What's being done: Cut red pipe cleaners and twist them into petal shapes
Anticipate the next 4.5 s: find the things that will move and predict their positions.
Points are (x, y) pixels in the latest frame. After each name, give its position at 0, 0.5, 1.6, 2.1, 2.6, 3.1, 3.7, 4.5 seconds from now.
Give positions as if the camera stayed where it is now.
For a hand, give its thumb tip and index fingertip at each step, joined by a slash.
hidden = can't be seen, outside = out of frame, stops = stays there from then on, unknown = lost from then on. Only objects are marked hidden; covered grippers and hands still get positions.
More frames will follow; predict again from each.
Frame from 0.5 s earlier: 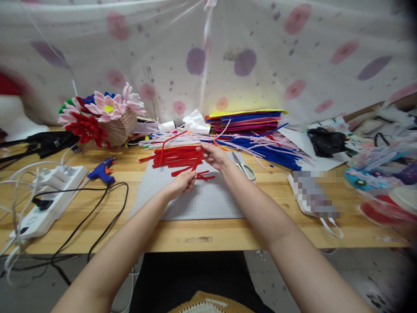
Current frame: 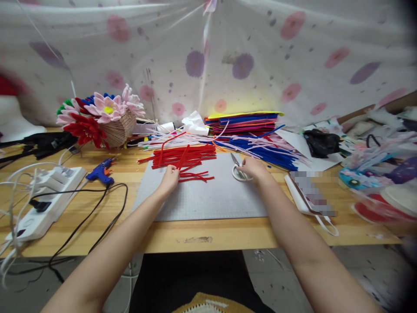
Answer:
white-handled scissors: (239, 169) (224, 153) (195, 162) (204, 155) (207, 151) (207, 153) (235, 163) (240, 166)
red pipe cleaner: (188, 160) (181, 159) (181, 158) (189, 157) (189, 157) (184, 160) (183, 183) (183, 183)
red pipe cleaner: (168, 141) (168, 141) (168, 141) (168, 141) (168, 141) (168, 141) (168, 140) (185, 128)
right hand: (236, 168)/(241, 167) (226, 149)/(218, 157) (206, 150)/(187, 168) (216, 144)/(195, 155) (219, 140)/(201, 150) (208, 146)/(201, 159) (240, 167)/(241, 165) (210, 152)/(215, 136)

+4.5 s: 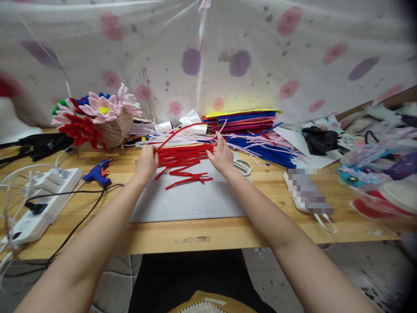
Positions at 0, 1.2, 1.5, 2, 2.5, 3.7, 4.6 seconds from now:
white-handled scissors: (240, 165) (240, 165) (240, 165) (240, 165) (240, 165) (234, 164) (213, 155)
red pipe cleaner: (182, 128) (187, 146) (188, 146) (196, 157) (199, 159) (181, 166) (181, 163)
left hand: (157, 153)/(158, 151) (190, 166)/(190, 168) (191, 168)/(191, 170) (193, 178)/(195, 177) (191, 178)/(194, 178) (180, 180)/(177, 176) (177, 167)/(174, 170)
right hand: (208, 151)/(213, 135) (189, 147)/(188, 151) (188, 147)/(188, 151) (195, 160)/(191, 161) (204, 136)/(204, 141) (234, 165)/(236, 163) (207, 153)/(210, 157)

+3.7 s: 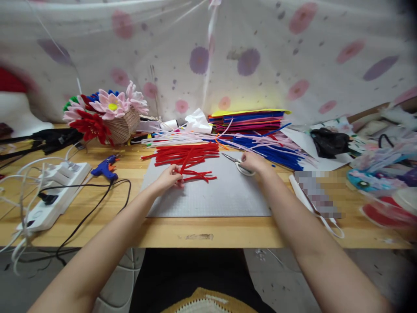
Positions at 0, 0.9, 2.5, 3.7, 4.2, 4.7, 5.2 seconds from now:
white-handled scissors: (239, 163) (219, 154) (206, 152) (228, 144) (239, 158) (239, 163) (241, 165)
red pipe cleaner: (186, 163) (185, 160) hidden (181, 167) (193, 188) stops
red pipe cleaner: hidden hidden hidden hidden hidden (167, 160) (171, 150)
left hand: (184, 178)/(182, 173) (181, 164)/(178, 168) unknown
right hand: (238, 164)/(240, 163) (212, 151)/(215, 155) (215, 141)/(195, 153) (236, 133)/(221, 145) (236, 161)/(243, 160) (237, 166)/(245, 165) (232, 159)/(236, 153)

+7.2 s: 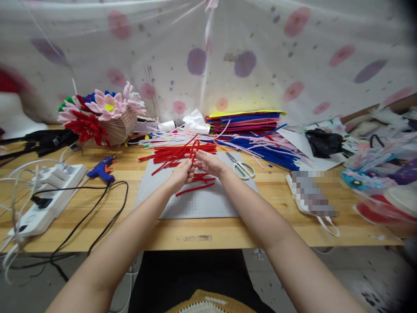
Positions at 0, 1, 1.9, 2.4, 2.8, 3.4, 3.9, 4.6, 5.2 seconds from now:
white-handled scissors: (239, 166) (239, 166) (237, 164) (238, 165) (233, 155) (199, 157) (200, 157) (206, 151) (203, 151)
red pipe cleaner: (194, 152) (195, 155) (182, 152) (179, 153) (179, 153) (180, 148) (184, 154) (192, 155) (187, 155)
left hand: (194, 158)/(193, 165) (193, 164)/(193, 169) (177, 163)/(178, 166) (173, 162)/(172, 167) (173, 160)/(174, 167) (180, 157)/(178, 162) (182, 158)/(179, 163) (192, 167)/(193, 169) (185, 165)/(184, 172)
right hand: (193, 152)/(190, 152) (197, 145)/(196, 146) (239, 175)/(241, 172) (237, 167)/(246, 167) (229, 157)/(229, 160) (203, 144)/(190, 166) (206, 146)/(191, 166) (212, 140)/(195, 157) (201, 147)/(196, 155)

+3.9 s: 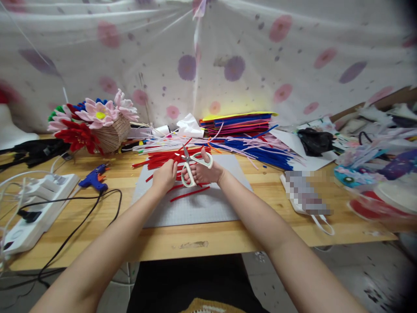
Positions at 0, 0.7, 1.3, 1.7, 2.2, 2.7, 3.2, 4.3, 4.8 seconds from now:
white-handled scissors: (191, 163) (196, 157) (193, 157) (194, 161) (226, 158) (229, 163) (232, 165) stops
red pipe cleaner: (179, 159) (186, 160) (182, 160) (170, 151) (186, 180) (188, 185) (188, 185) hidden hidden
red pipe cleaner: (184, 146) (184, 146) (184, 146) (184, 146) (184, 146) (175, 157) (173, 140) (184, 153) (183, 155)
left hand: (176, 164)/(174, 168) (186, 172)/(188, 173) (179, 170)/(179, 177) (172, 165)/(172, 172) (178, 184)/(182, 183) (160, 169)/(159, 168) (153, 157)/(154, 152) (185, 164)/(186, 163) (189, 162)/(186, 168)
right hand: (200, 150)/(185, 172) (205, 144)/(189, 162) (195, 151)/(190, 159) (193, 162)/(197, 167) (226, 161)/(232, 156) (231, 166)/(235, 163) (228, 157)/(233, 144) (180, 163)/(185, 162) (184, 156)/(185, 154)

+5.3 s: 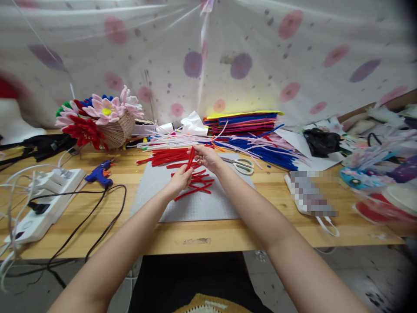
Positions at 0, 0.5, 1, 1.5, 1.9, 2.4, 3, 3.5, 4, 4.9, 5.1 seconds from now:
white-handled scissors: (238, 163) (238, 163) (235, 162) (224, 158) (202, 161) (204, 152) (207, 155) (241, 164) (240, 161) (237, 158) (244, 165)
red pipe cleaner: (191, 158) (192, 162) (182, 160) (182, 156) (184, 156) (190, 157) (187, 160) hidden hidden hidden hidden
bunch of short red pipe cleaner pieces: (198, 182) (198, 182) (198, 182) (198, 182) (198, 182) (198, 182) (198, 182) (198, 177) (196, 162) (189, 159) (190, 160)
left hand: (197, 166)/(194, 170) (191, 165)/(192, 172) (179, 169)/(179, 168) (178, 164)/(177, 168) (179, 162)/(179, 165) (186, 167)/(187, 169) (183, 162)/(184, 165) (189, 183)/(188, 166) (189, 169)/(193, 160) (180, 163)/(180, 163) (182, 163)/(184, 159)
right hand: (193, 146)/(191, 149) (195, 147)/(194, 149) (240, 166)/(241, 164) (216, 155)/(216, 162) (205, 146)/(193, 167) (210, 140)/(196, 155) (205, 145)/(201, 164) (242, 166)/(248, 164) (241, 164)/(246, 161) (234, 163)/(237, 158) (209, 166)/(208, 161)

